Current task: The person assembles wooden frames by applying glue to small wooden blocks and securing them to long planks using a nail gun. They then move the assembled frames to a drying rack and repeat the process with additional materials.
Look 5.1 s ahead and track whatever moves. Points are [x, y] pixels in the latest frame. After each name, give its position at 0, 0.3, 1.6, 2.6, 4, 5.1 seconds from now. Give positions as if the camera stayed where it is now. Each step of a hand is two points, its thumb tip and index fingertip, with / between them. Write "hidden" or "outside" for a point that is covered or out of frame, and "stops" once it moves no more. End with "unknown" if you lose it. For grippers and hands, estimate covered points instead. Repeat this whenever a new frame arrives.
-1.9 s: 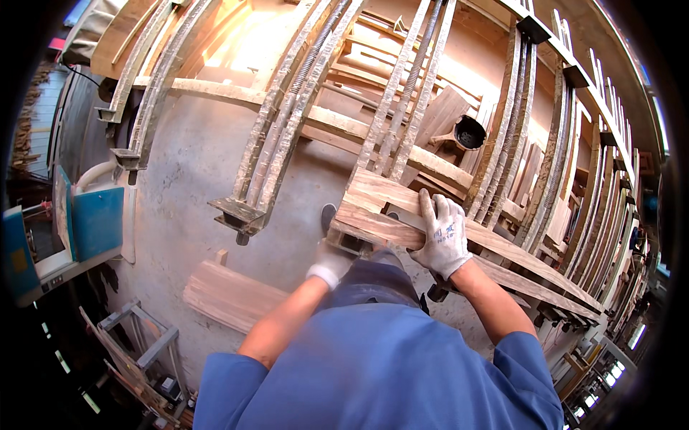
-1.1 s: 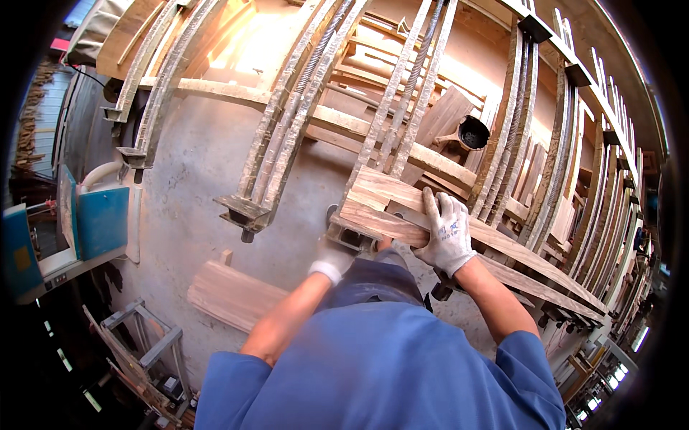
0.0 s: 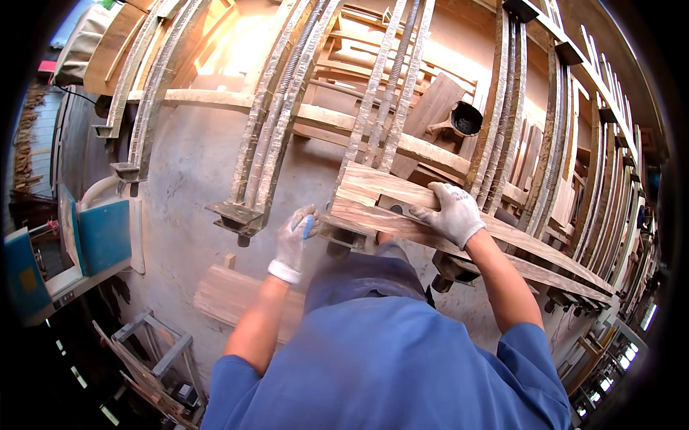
left hand: [310, 221]/[310, 209] [358, 252]/[348, 235] [336, 229]/[349, 212] [339, 239]/[353, 228] [352, 250]/[347, 243] [315, 236]/[314, 221]
right hand: [414, 210]/[434, 190] [414, 208]/[432, 191] [366, 65]/[375, 66] [337, 58]/[345, 58] [376, 218]/[363, 219] [385, 263]/[390, 257]

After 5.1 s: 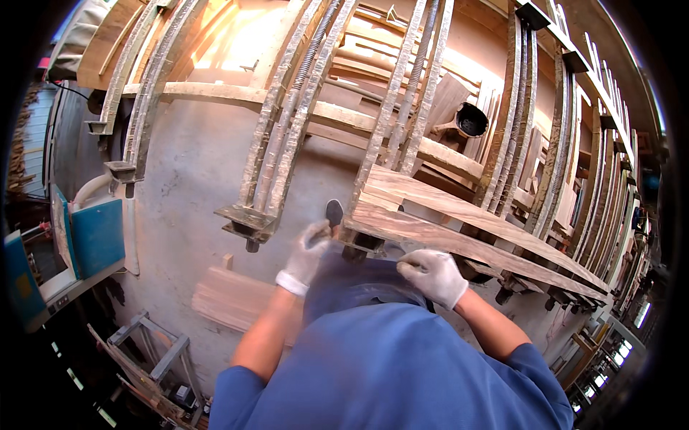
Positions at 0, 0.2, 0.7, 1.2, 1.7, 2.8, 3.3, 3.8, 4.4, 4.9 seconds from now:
long tapered wooden frame: [474, 231] [483, 235] [481, 234] [482, 235] [484, 236] [488, 239] [498, 243] [486, 232] stops
left hand: [329, 239]/[326, 224] [329, 211]/[333, 200] [343, 212]/[348, 202] [340, 216]/[351, 204] [342, 214]/[350, 204] [344, 223]/[345, 205] [359, 257]/[334, 213] [333, 245]/[331, 209] [365, 262]/[346, 235] [365, 256]/[350, 232]
right hand: [404, 268]/[407, 261] [423, 239]/[435, 218] [409, 241]/[415, 216] [410, 240]/[415, 219] [407, 241]/[413, 218] [435, 243]/[449, 187] [430, 246]/[450, 188] [385, 19]/[402, 37] [376, 9]/[384, 13] [380, 8]/[384, 10]

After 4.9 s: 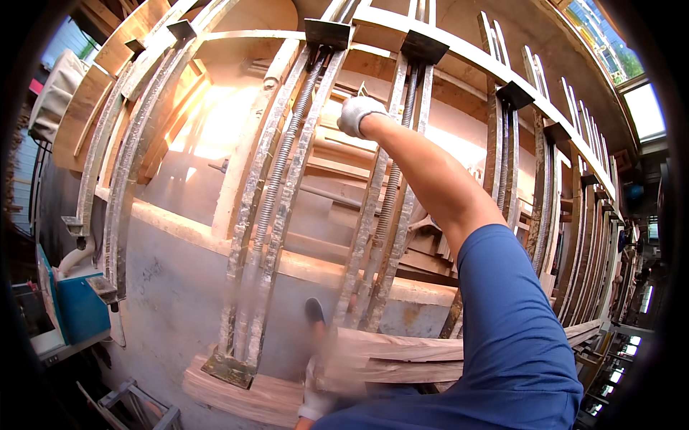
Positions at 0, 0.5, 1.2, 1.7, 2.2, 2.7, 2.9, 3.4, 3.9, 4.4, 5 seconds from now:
long tapered wooden frame: [452, 360] [452, 360] [452, 360] [463, 363] [518, 376] [486, 187] stops
left hand: [343, 378]/[327, 358] [340, 374]/[329, 357] [341, 368]/[330, 348] [330, 362]/[328, 347] [317, 348]/[315, 345] [334, 376]/[328, 361] [358, 376]/[355, 364] [448, 418]/[451, 407] [499, 402]/[498, 395] [529, 391]/[530, 383] [526, 360]/[522, 358]
right hand: [343, 119]/[349, 117] [341, 121]/[346, 121] [384, 272]/[405, 271] [412, 375]/[428, 341] [420, 392]/[447, 372] outside [384, 429]/outside [440, 428]/[437, 428] [442, 426]/[439, 426] [454, 419]/[450, 416] [526, 403]/[522, 403]

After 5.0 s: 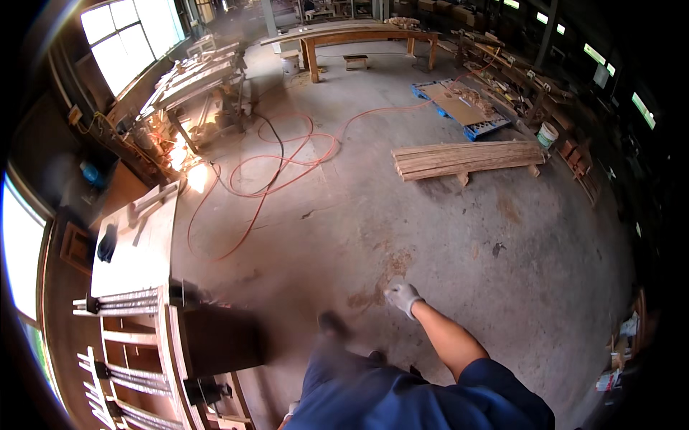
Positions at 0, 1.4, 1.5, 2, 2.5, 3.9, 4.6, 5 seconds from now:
left hand: [304, 394]/[307, 392] [307, 189]/[307, 194] [309, 170]/[309, 174] [320, 94]/[319, 97] [335, 94]/[333, 99] [346, 65]/[344, 67] [367, 37]/[365, 38] [379, 24]/[377, 24]
right hand: [385, 295]/[389, 296] [377, 114]/[381, 121] [379, 114]/[383, 118] [392, 133]/[393, 139] [398, 82]/[399, 84] [399, 66]/[401, 69] [395, 36]/[395, 37] [399, 29]/[403, 30]

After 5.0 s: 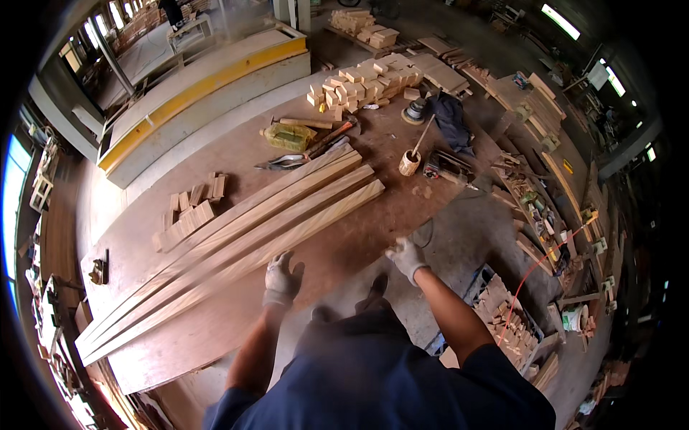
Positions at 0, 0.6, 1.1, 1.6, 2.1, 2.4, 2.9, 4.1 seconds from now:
pair of long tapered wooden planks: [250, 255] [267, 247] [260, 284] [255, 296] [260, 295] [259, 292] [292, 276] [304, 234]
small wooden block: [207, 210] [207, 210] [207, 210] [207, 210] [210, 210] [209, 206] [296, 185] [401, 167]
small wooden block: [199, 214] [199, 214] [199, 214] [199, 214] [202, 215] [201, 213] [303, 180] [296, 178]
left hand: [301, 265]/[291, 252] [302, 254]/[286, 241] [313, 272]/[301, 268] [226, 226]/[218, 227] [218, 220]/[213, 220] [212, 212]/[207, 216] [301, 190]/[297, 188] [386, 177]/[395, 181]
right hand: [387, 252]/[397, 241] [375, 206]/[354, 175] [399, 233]/[383, 212] [406, 246]/[392, 219] [406, 246]/[393, 220] [400, 244]/[389, 219] [402, 240]/[388, 219] [396, 185]/[392, 191]

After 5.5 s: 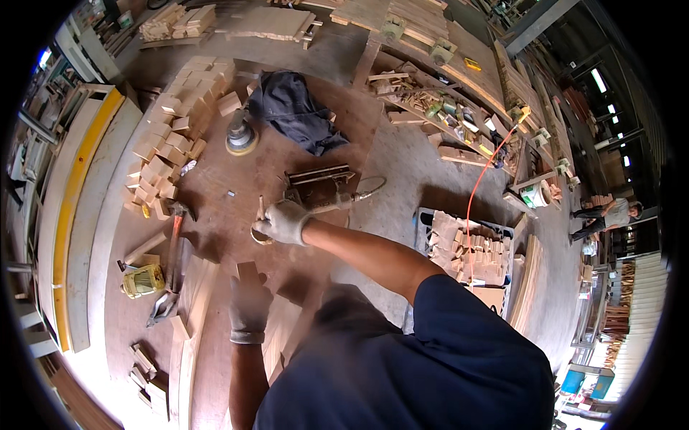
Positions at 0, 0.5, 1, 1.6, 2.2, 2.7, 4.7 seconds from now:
small wooden block: [248, 275] [249, 270] [253, 263] [255, 262] [254, 261] [257, 257] [253, 330]
wooden glue stick: [262, 213] [271, 200] [280, 197] [285, 206] [288, 200] [289, 211] [243, 297]
left hand: [235, 280]/[252, 270] [233, 270]/[252, 261] [240, 264]/[256, 254] [242, 263]/[257, 254] [241, 262]/[256, 252] [244, 258]/[260, 247] [255, 324]/[244, 313]
right hand: [256, 222]/[267, 224] [264, 202]/[270, 207] [272, 197]/[279, 205] [276, 209]/[280, 212] [282, 194]/[286, 202] [291, 193]/[290, 203] [238, 281]/[232, 283]

